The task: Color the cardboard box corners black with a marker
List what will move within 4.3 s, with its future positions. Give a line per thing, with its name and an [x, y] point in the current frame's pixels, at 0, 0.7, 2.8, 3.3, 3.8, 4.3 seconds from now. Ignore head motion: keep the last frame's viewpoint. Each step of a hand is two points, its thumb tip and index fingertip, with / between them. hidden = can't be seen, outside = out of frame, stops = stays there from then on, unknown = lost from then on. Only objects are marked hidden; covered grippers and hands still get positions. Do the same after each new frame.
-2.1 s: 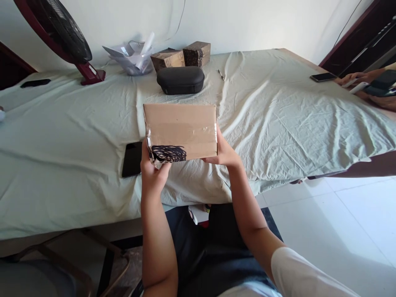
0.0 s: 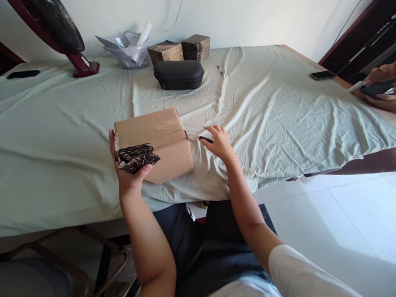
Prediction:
cardboard box with black-scribbled corner: [153, 146] [157, 145] [171, 133] [169, 134] [168, 133] [159, 135]
black marker pen: [208, 140] [206, 139] [242, 169] [235, 166] [230, 166] [239, 142]
left hand: [153, 167]/[113, 130] [157, 169]/[135, 140] [188, 159]/[139, 126] [194, 156]/[142, 129] [193, 155]/[141, 129] [178, 156]/[129, 126]
right hand: [200, 140]/[201, 129] [207, 140]/[204, 142] [219, 157]/[216, 155] [204, 150]/[205, 155] [200, 150]/[201, 154] [222, 129]/[222, 128]

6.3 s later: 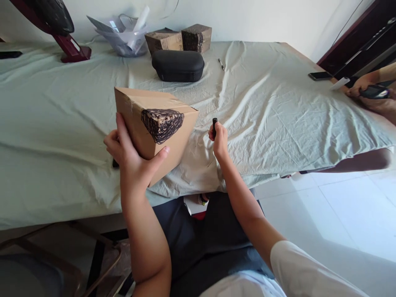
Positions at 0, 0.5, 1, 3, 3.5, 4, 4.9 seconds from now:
cardboard box with black-scribbled corner: [156, 130] [155, 129] [154, 128] hidden [181, 127] [179, 131] [178, 133]
black marker pen: hidden [217, 132] [212, 131] [209, 128] stops
black smartphone: [116, 163] [116, 163] [116, 163] [124, 143] [121, 140] [117, 134] [129, 138]

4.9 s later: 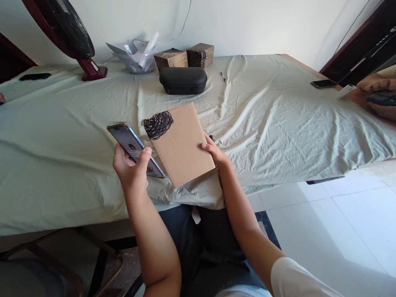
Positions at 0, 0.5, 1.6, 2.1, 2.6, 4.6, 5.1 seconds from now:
cardboard box with black-scribbled corner: [181, 144] [179, 143] [180, 143] [190, 135] [187, 129] [189, 159] [184, 156]
black smartphone: [136, 149] [131, 157] [130, 163] [126, 165] stops
left hand: [148, 150]/[134, 144] [141, 153]/[129, 142] [130, 156]/[129, 154] [169, 155]/[164, 131] [159, 145]/[165, 137] [182, 192]/[177, 146] [170, 163]/[168, 140]

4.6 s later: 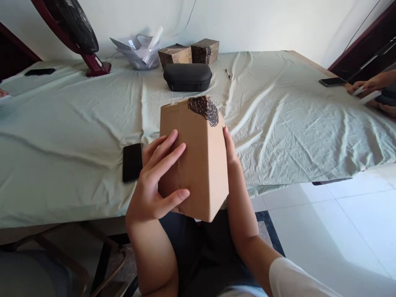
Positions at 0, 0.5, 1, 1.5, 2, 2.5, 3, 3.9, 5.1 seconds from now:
cardboard box with black-scribbled corner: [195, 157] [189, 153] [178, 142] [179, 143] [169, 142] [171, 142] [170, 142] [176, 141] [170, 138]
black marker pen: [217, 136] [217, 136] [217, 136] [217, 136] [217, 136] [211, 140] [211, 139] [231, 147] [225, 137]
black marker cap: hidden hidden hidden hidden [215, 137] [206, 135] [207, 134] hidden [203, 141]
left hand: [189, 190]/[185, 143] [176, 160]/[173, 137] [151, 154]/[152, 142] [158, 158]/[150, 144] [165, 161]/[150, 138] [164, 159]/[152, 137] [163, 158]/[152, 138] [170, 159]/[152, 132] [165, 155]/[149, 133]

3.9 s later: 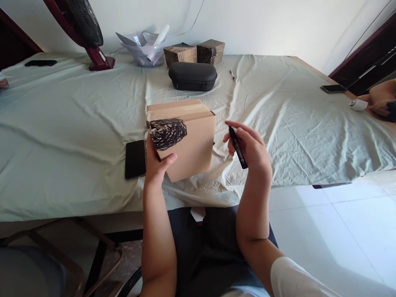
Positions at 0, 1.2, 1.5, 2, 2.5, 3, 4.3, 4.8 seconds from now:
cardboard box with black-scribbled corner: [182, 139] [176, 136] [175, 136] [176, 136] [183, 135] [182, 126] [196, 134] [192, 136]
black marker pen: [238, 147] [232, 137] [238, 140] [237, 144] [239, 138] [257, 166] [273, 175] [269, 159]
left hand: [176, 157]/[158, 129] [172, 152]/[155, 129] [171, 152]/[154, 129] [173, 155]/[155, 129] [183, 157]/[153, 125] [191, 157]/[151, 123] [198, 169]/[166, 127] unknown
right hand: [233, 131]/[223, 122] [229, 118]/[211, 129] [234, 125]/[214, 120] [237, 130]/[207, 118] [240, 127]/[213, 113] [223, 158]/[225, 161] [240, 165]/[240, 162] [241, 151]/[237, 153]

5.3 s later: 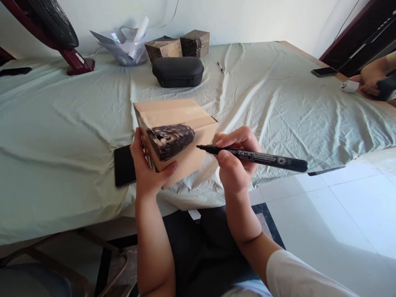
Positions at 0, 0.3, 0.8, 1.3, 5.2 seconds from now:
cardboard box with black-scribbled corner: [174, 138] [175, 144] [172, 147] [171, 146] hidden
black marker pen: [252, 157] [235, 156] [209, 160] [198, 161] [211, 146]
left hand: [178, 164]/[137, 129] [173, 161]/[142, 130] [170, 158]/[144, 131] [168, 157]/[145, 132] unknown
right hand: [219, 150]/[218, 152] [203, 148]/[207, 142] [189, 156]/[187, 149] [181, 153]/[179, 148] [214, 151]/[211, 146]

